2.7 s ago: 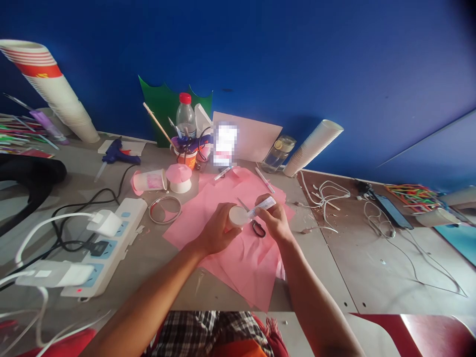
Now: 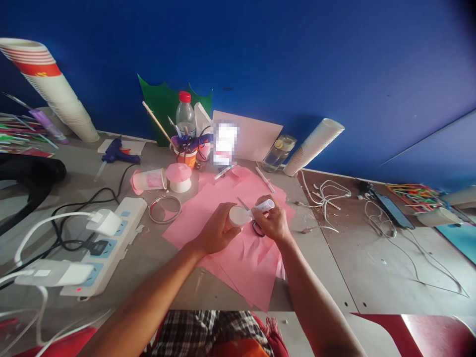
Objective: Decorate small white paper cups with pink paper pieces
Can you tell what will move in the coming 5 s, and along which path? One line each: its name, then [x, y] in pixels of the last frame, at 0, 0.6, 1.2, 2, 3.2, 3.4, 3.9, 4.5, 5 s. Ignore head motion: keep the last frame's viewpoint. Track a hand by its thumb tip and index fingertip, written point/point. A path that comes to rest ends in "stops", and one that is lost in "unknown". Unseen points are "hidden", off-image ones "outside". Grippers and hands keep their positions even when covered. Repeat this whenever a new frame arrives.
white and blue glue tube: [263, 207] [267, 203] [264, 205] [264, 203] [267, 203] [270, 200] [260, 204] stops
right hand: [254, 209]/[257, 209] [262, 202]/[264, 205] [254, 204]/[259, 209] [257, 200]/[259, 204] [258, 202]/[262, 206] [264, 198]/[263, 201] [253, 201]/[253, 203] [251, 203]/[254, 207] [253, 205]/[255, 208]

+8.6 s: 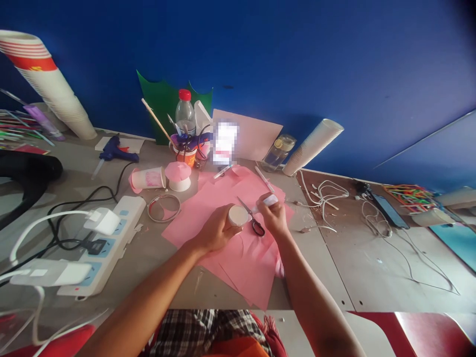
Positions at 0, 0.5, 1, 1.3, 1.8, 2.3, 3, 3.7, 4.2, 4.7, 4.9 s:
white and blue glue tube: [268, 201] [260, 203] [259, 204] [258, 203] [259, 203] [259, 206] [259, 207] [258, 206] [260, 206] [260, 202] [258, 203]
left hand: [243, 227]/[242, 214] [239, 225]/[235, 198] [241, 229]/[232, 198] [240, 228]/[237, 206] [239, 227]/[237, 210] stops

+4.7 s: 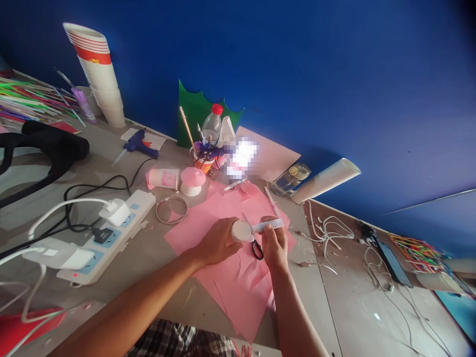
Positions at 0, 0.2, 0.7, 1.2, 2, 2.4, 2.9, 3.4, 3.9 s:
left hand: [240, 243]/[244, 230] [240, 244]/[243, 229] [240, 244]/[242, 232] [240, 243]/[242, 232] [237, 243]/[241, 225] [237, 242]/[240, 217] [243, 244]/[242, 227] [242, 242]/[240, 233] [243, 244]/[241, 234]
right hand: [267, 224]/[262, 223] [264, 225]/[260, 225] [260, 230]/[263, 228] [260, 231]/[263, 228] [267, 225]/[269, 213] [267, 225]/[274, 207] [258, 227]/[275, 207] [255, 227]/[267, 209] [259, 227]/[270, 207]

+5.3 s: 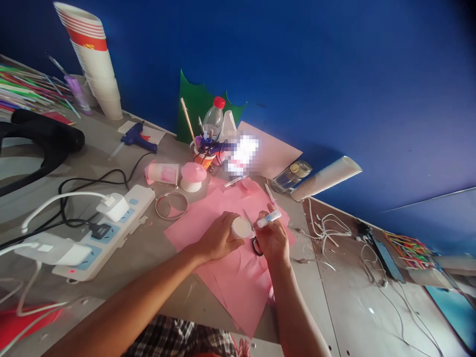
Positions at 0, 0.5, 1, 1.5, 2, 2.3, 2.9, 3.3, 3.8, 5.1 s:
white and blue glue tube: [269, 219] [265, 220] [264, 219] [267, 219] [265, 220] [266, 220] [267, 220] [266, 219] [283, 217] [248, 234]
left hand: [240, 241]/[243, 224] [241, 242]/[245, 225] [241, 242]/[245, 225] [241, 241]/[245, 226] [242, 240]/[244, 227] [243, 240]/[244, 226] [242, 242]/[243, 215] [244, 240]/[247, 227] [241, 237]/[242, 218] [243, 238]/[240, 230]
right hand: [270, 220]/[268, 208] [269, 216]/[262, 213] [264, 219]/[264, 213] [265, 220]/[265, 215] [261, 223]/[262, 219] [262, 222]/[263, 219] [265, 222]/[266, 211] [264, 223]/[262, 216] [283, 217]/[283, 213] [262, 234]/[250, 231]

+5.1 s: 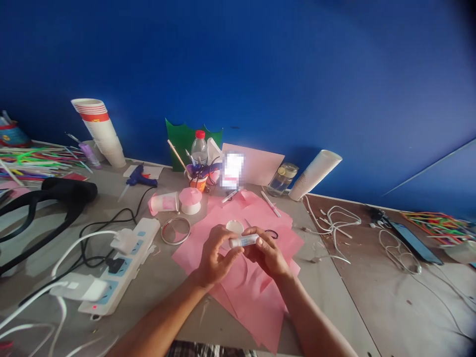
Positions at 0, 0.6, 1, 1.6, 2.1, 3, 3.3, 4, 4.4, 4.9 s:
small white paper cup: [235, 229] [235, 229] [235, 229] [235, 229] [235, 229] [235, 229] [235, 229] [235, 232] [241, 237] [243, 239]
white and blue glue tube: [245, 241] [242, 242] [241, 241] [241, 241] [242, 242] [241, 244] [241, 245] [273, 221] [270, 221] [263, 224]
left hand: [240, 246]/[237, 239] [242, 247]/[239, 238] [242, 246]/[237, 238] [241, 245]/[236, 237] [242, 247]/[239, 238] [240, 247]/[237, 241] [239, 248]/[235, 242] [244, 246]/[227, 221] [241, 249]/[241, 230] [248, 253]/[243, 234]
right hand: [256, 238]/[247, 238] [253, 236]/[247, 237] [257, 236]/[248, 241] [249, 245]/[250, 238] [254, 233]/[243, 242] [252, 232]/[247, 260] [258, 258]/[241, 241] [281, 217]/[274, 217] [274, 219]/[268, 215] [270, 222]/[263, 219]

